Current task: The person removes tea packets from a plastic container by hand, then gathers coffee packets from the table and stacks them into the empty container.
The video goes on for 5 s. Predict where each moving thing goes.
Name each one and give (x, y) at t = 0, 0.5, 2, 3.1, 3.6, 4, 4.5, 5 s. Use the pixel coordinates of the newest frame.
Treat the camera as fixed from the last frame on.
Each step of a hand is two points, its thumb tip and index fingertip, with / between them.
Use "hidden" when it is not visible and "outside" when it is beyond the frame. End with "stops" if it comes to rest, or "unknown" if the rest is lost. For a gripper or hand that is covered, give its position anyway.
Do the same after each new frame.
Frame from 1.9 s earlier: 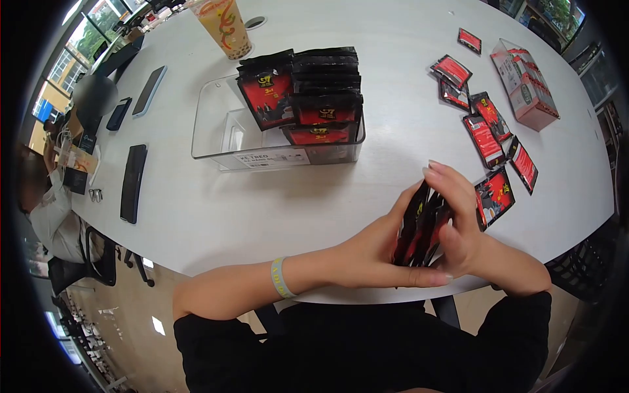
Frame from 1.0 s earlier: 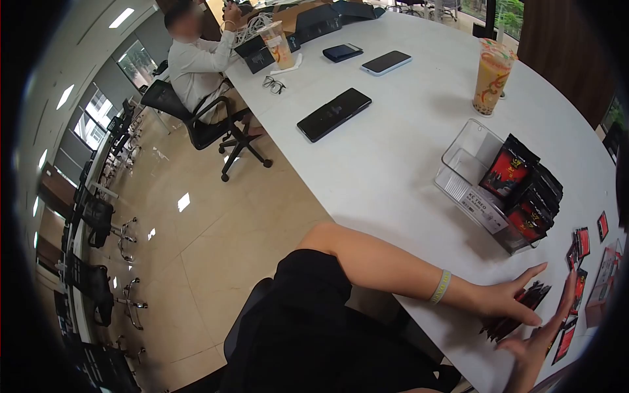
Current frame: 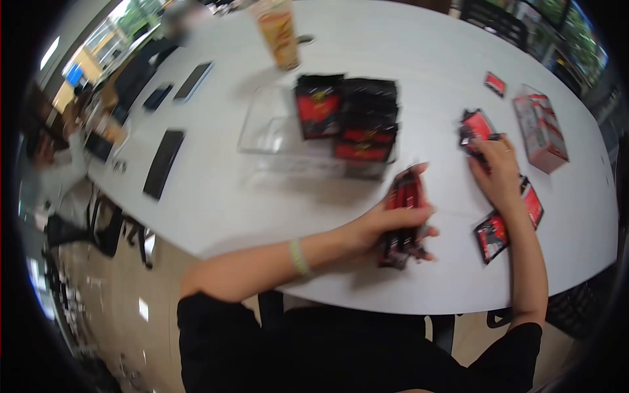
stack of black and red coffee packets: (404, 216) (398, 206) (422, 234) (425, 236) (436, 241) (434, 241) (434, 232) (421, 239)
black and red coffee packet: (477, 126) (475, 132) (446, 211) hidden hidden hidden hidden hidden
left hand: (425, 210)/(423, 175) (414, 196)/(424, 177) (444, 231)/(445, 200) (446, 255)/(434, 175) (453, 262)/(451, 188) (446, 258)/(425, 170) (443, 242)/(404, 160) (431, 268)/(435, 244)
right hand: (476, 159)/(477, 143) (487, 164)/(484, 145) (418, 283)/(413, 287) (423, 268)/(447, 197) (426, 260)/(474, 200) (422, 258)/(468, 215) (432, 244)/(461, 223) (437, 259)/(438, 267)

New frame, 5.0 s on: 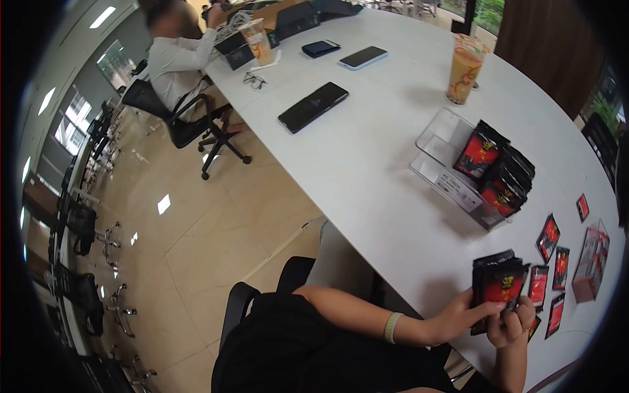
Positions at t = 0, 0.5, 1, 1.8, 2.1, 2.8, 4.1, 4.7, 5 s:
stack of black and red coffee packets: (497, 287) (479, 270) (470, 144) (476, 161) (482, 166) (486, 169) stops
black and red coffee packet: (547, 238) (547, 238) (547, 238) (547, 238) (547, 238) (548, 237) (479, 149) (478, 174) (479, 178)
black and red coffee packet: (538, 286) (538, 286) (538, 286) (538, 286) (538, 286) (538, 286) (526, 286) (526, 282) (525, 280)
left hand: (501, 306)/(504, 295) (483, 287)/(496, 270) (475, 155)/(476, 143) (496, 168)/(463, 127) (504, 142)/(489, 138) (524, 211)/(519, 126) (484, 162)/(486, 145) (476, 164)/(470, 158) (480, 166)/(474, 160)
right hand: (496, 308)/(496, 312) (481, 315)/(484, 329) (548, 288)/(570, 280) (530, 281)/(550, 255) (517, 293)/(540, 257) (530, 261)/(547, 243) (532, 294)/(540, 276) (526, 294)/(538, 272) (521, 293)/(539, 264)

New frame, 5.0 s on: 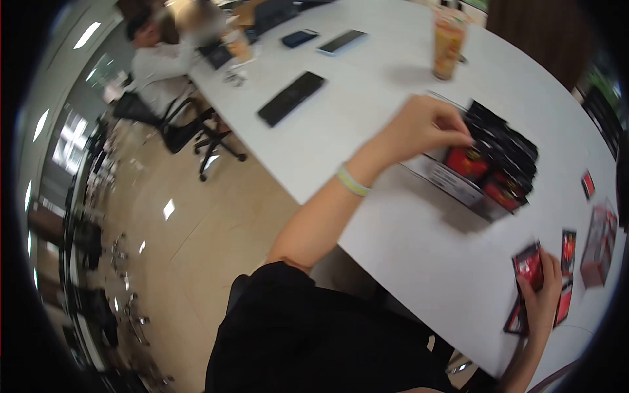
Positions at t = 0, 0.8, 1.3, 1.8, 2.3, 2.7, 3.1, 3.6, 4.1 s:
clear plastic container: (464, 169) (464, 169) (464, 169) (464, 169) (473, 177) (484, 181) (480, 178) (478, 177) (472, 178)
black and red coffee packet: (468, 159) (480, 163) (480, 163) hidden hidden hidden hidden hidden hidden
black and red coffee packet: (528, 268) (506, 293) (453, 126) (449, 152) (481, 190) stops
left hand: (468, 145)/(461, 139) (517, 276)/(502, 288) (448, 139)/(446, 120) (445, 160)/(434, 125) (487, 214)/(478, 123) (495, 210)/(520, 122) (490, 215)/(517, 144) (489, 205)/(509, 143) (515, 233)/(542, 175)
right hand: (524, 283)/(543, 251) (504, 310)/(506, 314) (510, 301)/(512, 293) (505, 295)/(511, 281) (495, 291)/(506, 271) (494, 286)/(509, 260) (490, 288)/(503, 264) stops

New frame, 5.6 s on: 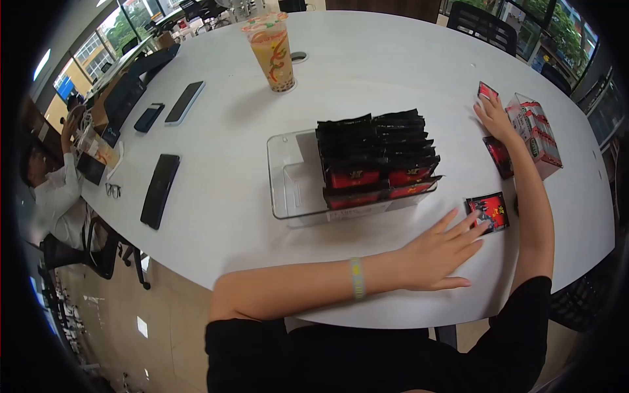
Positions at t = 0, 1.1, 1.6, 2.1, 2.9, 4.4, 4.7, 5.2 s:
black and red coffee packet: (487, 213) (478, 217) (456, 240) (457, 211) (437, 210) (434, 186) (435, 183) (442, 183)
black and red coffee packet: (487, 93) (485, 168) (455, 254) (460, 210) (477, 203) hidden hidden hidden
black and red coffee packet: (497, 156) (497, 156) (497, 156) (497, 156) (497, 174) (447, 229) (447, 226) (449, 223)
black and red coffee packet: hidden hidden hidden hidden (509, 158) (477, 208) (483, 202) (485, 201)
left hand: (467, 285)/(477, 242) (463, 220)/(453, 184) (462, 239)/(471, 253) (457, 223)/(459, 197) (460, 209)/(459, 198) (442, 195)/(456, 202) (439, 195)/(452, 201) (441, 192)/(456, 206)
right hand: (474, 111)/(480, 97) (520, 168)/(520, 170) (478, 215)/(474, 201) (469, 257)/(472, 203) (513, 188)/(513, 180) (478, 228)/(486, 204) (484, 229)/(490, 220) (492, 227)/(494, 228)

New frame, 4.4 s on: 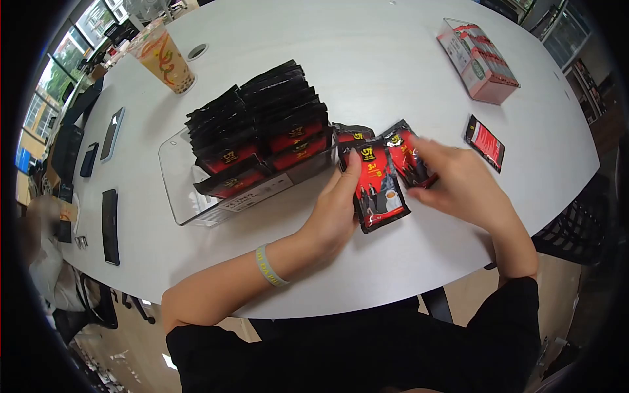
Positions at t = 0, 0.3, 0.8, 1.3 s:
black and red coffee packet: (354, 140) (354, 136) (354, 137) (384, 147)
black and red coffee packet: (376, 187) (377, 183) (382, 178) (388, 206)
black and red coffee packet: (409, 154) (418, 144) (418, 142) (384, 196)
left hand: (353, 150)/(381, 152) (349, 151)/(376, 152) (349, 147)/(383, 157) (404, 191)/(411, 182)
right hand: (419, 177)/(421, 146) (429, 176)/(434, 163) (438, 172)/(440, 173) (438, 166)/(446, 155)

